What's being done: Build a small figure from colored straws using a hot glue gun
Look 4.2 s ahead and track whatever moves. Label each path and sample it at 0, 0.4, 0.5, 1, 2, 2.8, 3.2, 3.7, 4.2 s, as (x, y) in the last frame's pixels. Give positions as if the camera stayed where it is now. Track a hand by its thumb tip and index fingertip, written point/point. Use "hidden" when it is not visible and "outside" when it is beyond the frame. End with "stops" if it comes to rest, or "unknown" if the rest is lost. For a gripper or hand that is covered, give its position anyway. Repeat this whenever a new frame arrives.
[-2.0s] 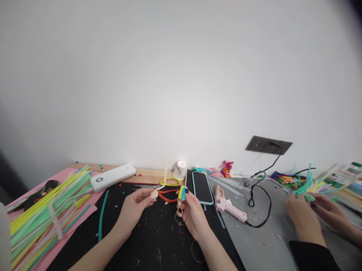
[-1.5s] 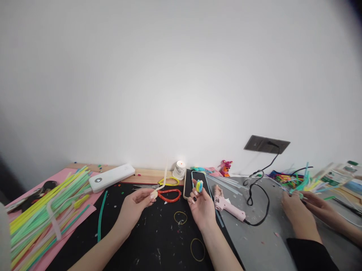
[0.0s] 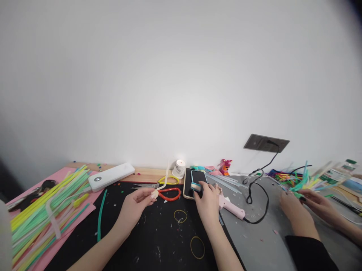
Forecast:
cream coiled pipe cleaner with long tail: (156, 193) (156, 194) (156, 194) (164, 208) (163, 203) stops
left hand: (156, 194)/(156, 191) (157, 195)/(156, 191) (157, 195)/(156, 191) (165, 208)/(167, 207) (164, 203)/(163, 200) (163, 201)/(164, 199) (163, 200)/(162, 195) stops
right hand: (197, 191)/(197, 183) (200, 189)/(200, 186) (198, 188)/(200, 183) (176, 200)/(178, 207) (172, 205)/(174, 213) (167, 206)/(169, 214) (165, 206)/(167, 215) (165, 205)/(167, 214) (166, 202)/(165, 213)

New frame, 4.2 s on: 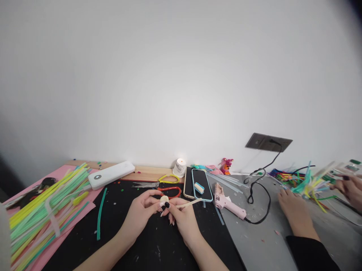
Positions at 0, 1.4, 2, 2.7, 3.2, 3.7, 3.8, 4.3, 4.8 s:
blue, yellow and cream coiled craft piece: (199, 188) (199, 188) (199, 188) (199, 188) (199, 188) (199, 188) (199, 188) (197, 187) (185, 192)
cream coiled pipe cleaner with long tail: (164, 201) (169, 197) (193, 182) (190, 183) (204, 178) (200, 179) (196, 182) (194, 186) (182, 189)
left hand: (164, 202)/(162, 195) (143, 180)/(140, 182) (141, 180)/(134, 195) (150, 185)/(147, 181) (151, 194)/(152, 197) (148, 194)/(153, 191) (152, 194)/(152, 201) (153, 194)/(152, 207) (163, 204)/(167, 197)
right hand: (166, 201)/(165, 212) (172, 199)/(170, 205) (195, 185)/(192, 187) (192, 187)/(189, 189) (205, 182)/(201, 183) (204, 182)/(201, 185) (200, 183)/(197, 186) (197, 188)/(194, 191) (185, 191)/(184, 195)

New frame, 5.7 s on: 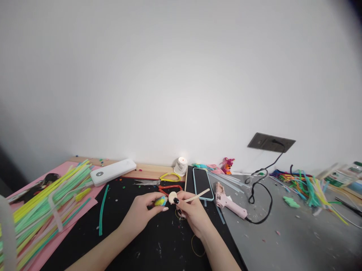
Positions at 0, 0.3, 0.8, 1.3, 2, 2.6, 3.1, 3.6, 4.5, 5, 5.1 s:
blue, yellow and cream coiled craft piece: (161, 202) (161, 205) (164, 205) (165, 205) (160, 195) (157, 200) (159, 205) (159, 209) (160, 204) (158, 202) (157, 200)
cream coiled pipe cleaner with long tail: (173, 197) (169, 204) (170, 203) (170, 203) (171, 196) (165, 199) (167, 204) (167, 210) (167, 201) stops
left hand: (166, 206)/(167, 199) (165, 211)/(171, 205) (166, 210)/(176, 207) (167, 209)/(174, 208) (162, 196)/(163, 187) (168, 201)/(167, 203) (170, 205)/(169, 208) (169, 208)/(167, 215) (167, 204)/(172, 202) (165, 204)/(169, 196) (165, 203)/(167, 194)
right hand: (175, 199)/(175, 205) (171, 206)/(173, 211) (172, 206)/(175, 210) (173, 208)/(174, 209) (175, 197)/(177, 203) (172, 197)/(173, 205) (172, 198)/(174, 210) (171, 205)/(178, 212) (173, 199)/(172, 204) (170, 202)/(171, 205) (171, 202)/(172, 205)

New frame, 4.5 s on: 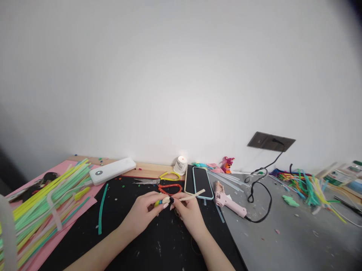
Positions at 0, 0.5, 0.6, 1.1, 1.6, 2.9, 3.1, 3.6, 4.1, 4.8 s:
blue, yellow and cream coiled craft piece: (159, 202) (157, 201) (157, 199) hidden hidden hidden hidden (145, 197) (143, 207) (148, 216)
cream coiled pipe cleaner with long tail: (166, 200) (167, 200) (166, 201) (164, 204) (164, 204) (166, 202) (166, 201) (167, 200) (168, 198) (160, 218)
left hand: (166, 203)/(171, 201) (164, 203)/(169, 195) (164, 202)/(167, 193) (158, 191)/(155, 202) (158, 190)/(150, 204) (158, 192)/(149, 207) (158, 200)/(149, 203) (158, 194)/(149, 199) (158, 190)/(151, 199) (162, 195)/(158, 213)
right hand: (172, 198)/(171, 203) (170, 201)/(171, 204) (170, 201)/(171, 204) (169, 204)/(169, 208) (169, 205)/(170, 208) (170, 202)/(171, 206) (171, 202)/(171, 205) (171, 201)/(172, 205) (171, 199)/(172, 201) (162, 217)/(165, 217)

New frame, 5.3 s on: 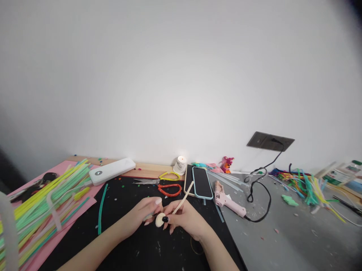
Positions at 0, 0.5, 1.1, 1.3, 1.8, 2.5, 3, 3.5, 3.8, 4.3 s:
blue, yellow and cream coiled craft piece: (149, 217) hidden hidden hidden (141, 195) (152, 198) (160, 203) (160, 206) (161, 206) (161, 202)
cream coiled pipe cleaner with long tail: (160, 220) (160, 227) (159, 230) (160, 228) (176, 209) (171, 202) (169, 201) (166, 204) stops
left hand: (161, 197)/(156, 214) (164, 204)/(164, 212) (164, 208)/(165, 214) (164, 205)/(164, 212) (156, 189)/(151, 193) (159, 195)/(162, 192) (167, 204)/(165, 210) (168, 208)/(168, 211) (170, 212)/(170, 213) (168, 199)/(168, 211)
right hand: (163, 219)/(164, 218) (161, 227)/(162, 225) (161, 230)/(161, 228) (162, 228)/(162, 227) (177, 209)/(175, 207) (173, 203)/(174, 202) (171, 201)/(175, 206) (168, 206)/(174, 208) stops

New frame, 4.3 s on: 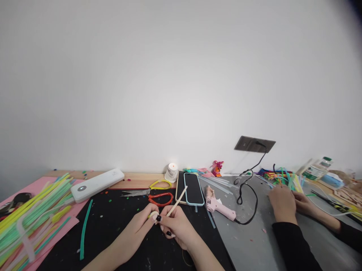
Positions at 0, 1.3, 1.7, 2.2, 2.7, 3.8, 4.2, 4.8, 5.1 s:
blue, yellow and cream coiled craft piece: (150, 215) (138, 200) (143, 200) (147, 204) stops
cream coiled pipe cleaner with long tail: (154, 216) (157, 221) (157, 224) stops
pink hot glue gun: (216, 205) (216, 205) (216, 205) (212, 200) (195, 191) (175, 206) stops
left hand: (158, 211)/(158, 224) (144, 198)/(146, 197) (147, 202)/(150, 196) (151, 205)/(151, 201) (145, 198)/(149, 194) (145, 198)/(147, 196) stops
right hand: (156, 216)/(162, 221) (163, 213)/(165, 224) (203, 196)/(199, 194) (221, 210)/(217, 198) (188, 200)/(186, 196) (170, 215)/(170, 216) (171, 215)/(172, 219) (171, 214)/(171, 217) (170, 215)/(172, 221)

